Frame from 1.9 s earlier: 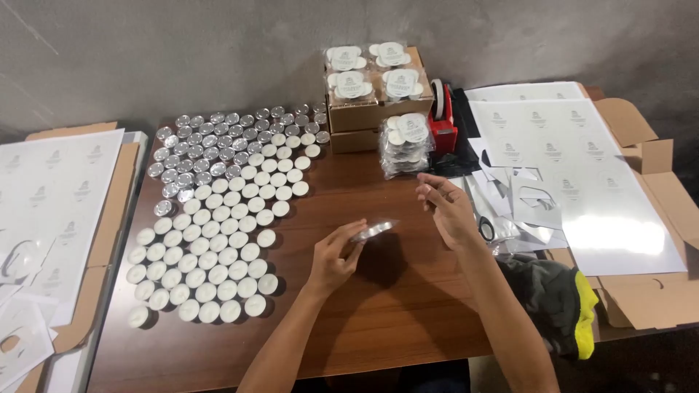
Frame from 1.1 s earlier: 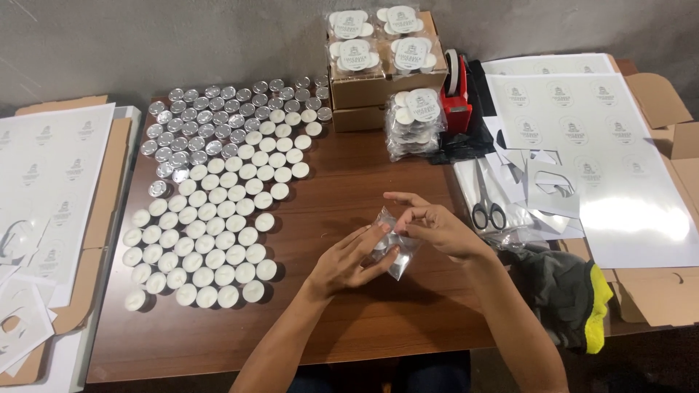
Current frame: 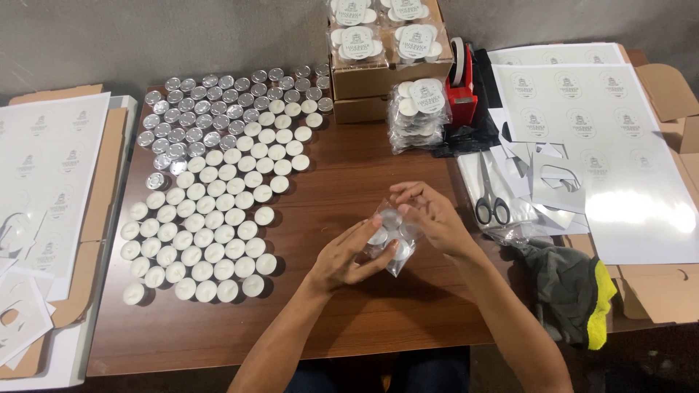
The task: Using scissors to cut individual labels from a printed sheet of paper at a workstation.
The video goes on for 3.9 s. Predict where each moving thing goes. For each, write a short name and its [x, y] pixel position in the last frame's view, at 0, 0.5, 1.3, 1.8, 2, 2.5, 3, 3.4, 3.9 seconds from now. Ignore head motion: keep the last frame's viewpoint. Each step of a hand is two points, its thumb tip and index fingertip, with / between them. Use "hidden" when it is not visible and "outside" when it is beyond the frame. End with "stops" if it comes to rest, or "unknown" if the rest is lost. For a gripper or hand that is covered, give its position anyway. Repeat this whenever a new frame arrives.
clear packet of tealight candles: [391, 237] [388, 239] [381, 214] [384, 215] [381, 214] [429, 96] [423, 94] [419, 93] [425, 91]
left hand: [385, 247]/[400, 244] [380, 238]/[397, 244] [375, 222]/[372, 213] [369, 211]/[371, 212] [365, 210]/[367, 210] [351, 205]/[367, 217] stops
right hand: [399, 208]/[398, 201] [411, 253]/[382, 225] [379, 228]/[381, 217] [384, 216]/[385, 206] [386, 217]/[395, 208] [447, 87]/[465, 76] [434, 87]/[461, 73] [408, 109]/[423, 94] [413, 215]/[422, 202]

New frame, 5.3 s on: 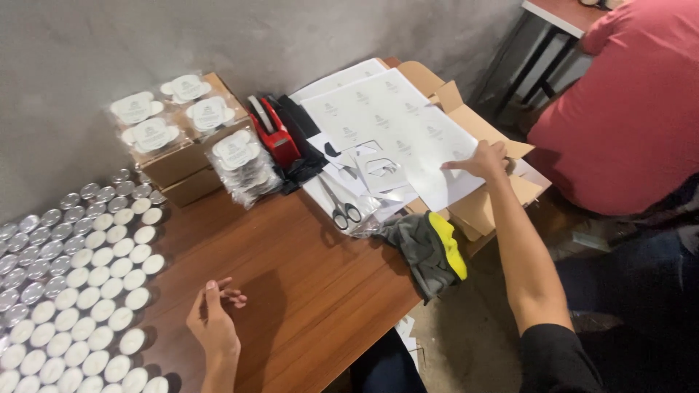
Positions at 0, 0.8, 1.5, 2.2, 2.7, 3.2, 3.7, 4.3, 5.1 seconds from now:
large printed label sheet: [395, 136] [436, 92] [269, 270] [283, 275] [286, 277] [277, 280] [278, 279] stops
black-handled scissors: [340, 206] [340, 206] [343, 208] [346, 210] [378, 207] [367, 304] [302, 338] [288, 324] [286, 320]
left hand: [211, 284]/[230, 283] [225, 290]/[235, 279] [188, 306]/[179, 286] [211, 295]/[197, 273] [208, 294]/[203, 286] [203, 297]/[204, 284] [209, 296]/[211, 279] [212, 296]/[216, 278] [213, 295]/[219, 281]
right hand: [439, 163]/[478, 148] [525, 153]/[548, 138] [400, 294]/[390, 292] [345, 220]/[361, 212] [385, 218]/[383, 205] [366, 321]/[357, 297] [304, 350]/[316, 351] [294, 335]/[296, 336] [287, 335]/[297, 336]

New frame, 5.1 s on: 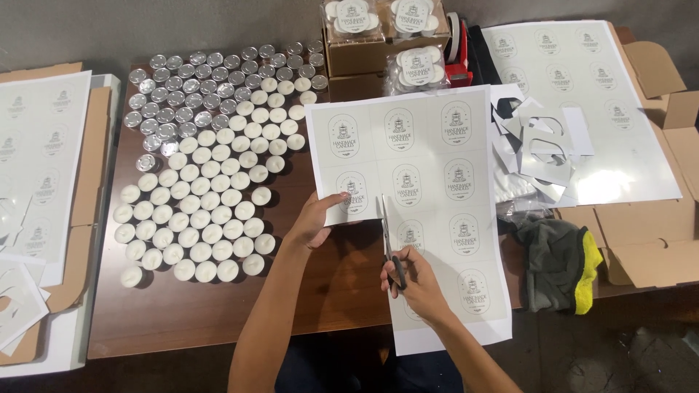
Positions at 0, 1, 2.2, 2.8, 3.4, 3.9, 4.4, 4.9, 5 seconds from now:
large printed label sheet: [421, 207] [419, 201] [432, 217] stops
black-handled scissors: [390, 249] [391, 243] [397, 229] [398, 221] [399, 211] [399, 201] [396, 193] [392, 186] [394, 180]
left hand: [348, 194]/[351, 184] [344, 194]/[339, 183] [360, 200]/[358, 186] [366, 201]/[364, 189] [369, 201]/[366, 188] [373, 204]/[368, 189] [363, 203]/[363, 193] [367, 202]/[365, 189] [366, 206]/[368, 193]
right hand: [387, 262]/[395, 267] [381, 252]/[388, 256] [389, 237]/[395, 247] [387, 230]/[395, 235] [387, 219]/[397, 226] [393, 205]/[398, 215] [385, 201]/[395, 211] [379, 190]/[391, 201] [385, 186]/[394, 196]

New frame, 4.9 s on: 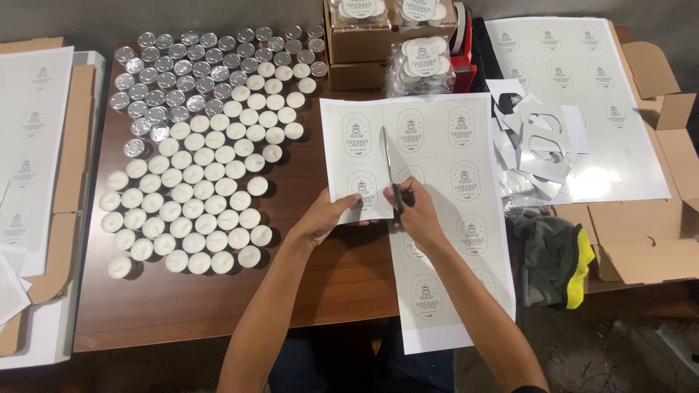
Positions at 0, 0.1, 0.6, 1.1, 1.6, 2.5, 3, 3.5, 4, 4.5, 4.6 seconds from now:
large printed label sheet: [433, 210] [435, 212] [439, 214] [441, 213] [447, 221] [447, 221] [447, 221] [440, 230] [482, 233] [514, 235] [550, 208]
black-handled scissors: [392, 180] [394, 174] [393, 165] [390, 155] [386, 152] [373, 160] [366, 162] stops
cut paper label piece: hidden hidden hidden hidden [356, 162] [310, 143] [310, 143] [316, 144] [324, 149] [326, 144] [325, 143]
left hand: [367, 196]/[364, 182] [366, 200]/[367, 186] [359, 198]/[362, 187] [355, 195]/[357, 184] [353, 196]/[355, 185] [330, 175]/[327, 160] [327, 180]/[318, 166] [344, 176]/[337, 158] [345, 183]/[340, 164] stops
right hand: [380, 184]/[390, 195] [385, 179]/[394, 190] [383, 172]/[392, 182] [379, 158]/[389, 170] [372, 152]/[383, 164] [379, 178]/[384, 175] [383, 182]/[383, 182] [461, 211]/[517, 199] [581, 199]/[581, 188] [580, 202]/[585, 184] [629, 182]/[636, 161]

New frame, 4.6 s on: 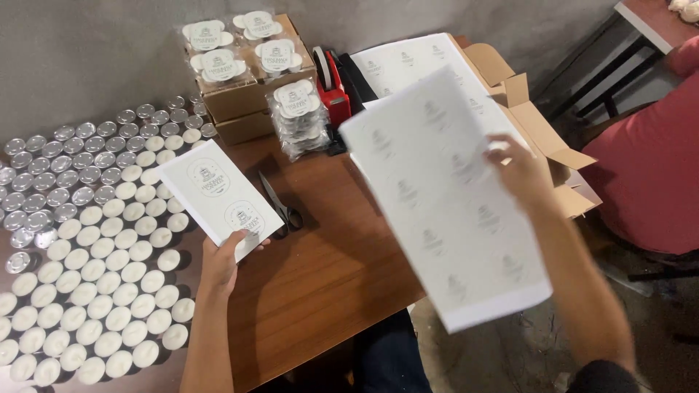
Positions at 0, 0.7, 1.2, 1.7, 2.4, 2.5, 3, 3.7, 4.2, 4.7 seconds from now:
large printed label sheet: [444, 196] [476, 141] [469, 144] [463, 139] stops
black-handled scissors: [280, 207] [280, 207] [280, 207] [290, 215] [328, 214] [330, 208] [301, 238] stops
cut paper label piece: [220, 198] [229, 190] [225, 189] [232, 184] [226, 181] [205, 174] [210, 189] [246, 199] stops
left hand: [248, 227]/[245, 214] [256, 226]/[257, 214] [254, 224]/[252, 216] [243, 227]/[233, 227] [212, 222]/[200, 213] [199, 216]/[187, 206] [162, 222]/[184, 221] [204, 221]/[222, 236] stops
right hand: [487, 160]/[486, 142] [503, 89]/[501, 77] [435, 104]/[438, 93] [297, 225]/[298, 212] [333, 214]/[333, 220] [338, 226]/[336, 223] [295, 266]/[307, 257] [298, 268]/[308, 259] [294, 268]/[308, 260] [300, 266]/[312, 260]

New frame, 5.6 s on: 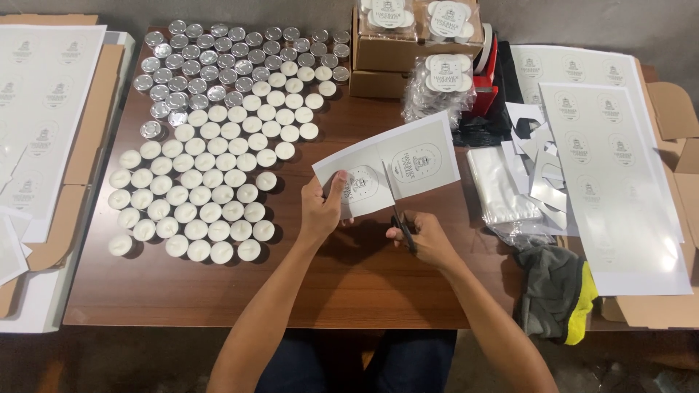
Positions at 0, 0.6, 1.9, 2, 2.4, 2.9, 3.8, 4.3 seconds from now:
black-handled scissors: [396, 212] [405, 215] [440, 205] [451, 192] [450, 175] [428, 180] [406, 223] [405, 227]
cut paper label piece: [382, 167] [366, 188] [357, 178] [361, 175] [388, 179] [351, 148] [323, 140] [325, 140]
square cut paper label: hidden [431, 167] [424, 181] [424, 181] [424, 181] [424, 181] [424, 181] [412, 183]
left hand: [344, 170]/[351, 189] [355, 177]/[360, 197] [341, 167]/[352, 178] [341, 168]/[354, 172] [371, 190]/[365, 182] [341, 175]/[334, 164] [320, 171]/[307, 157] [322, 171]/[308, 157]
right hand: [381, 230]/[396, 238] [384, 225]/[398, 235] [416, 206]/[431, 212] [414, 204]/[425, 209] [409, 186]/[424, 184] [433, 201]/[445, 188] [424, 243]/[429, 230] [383, 199]/[436, 166]

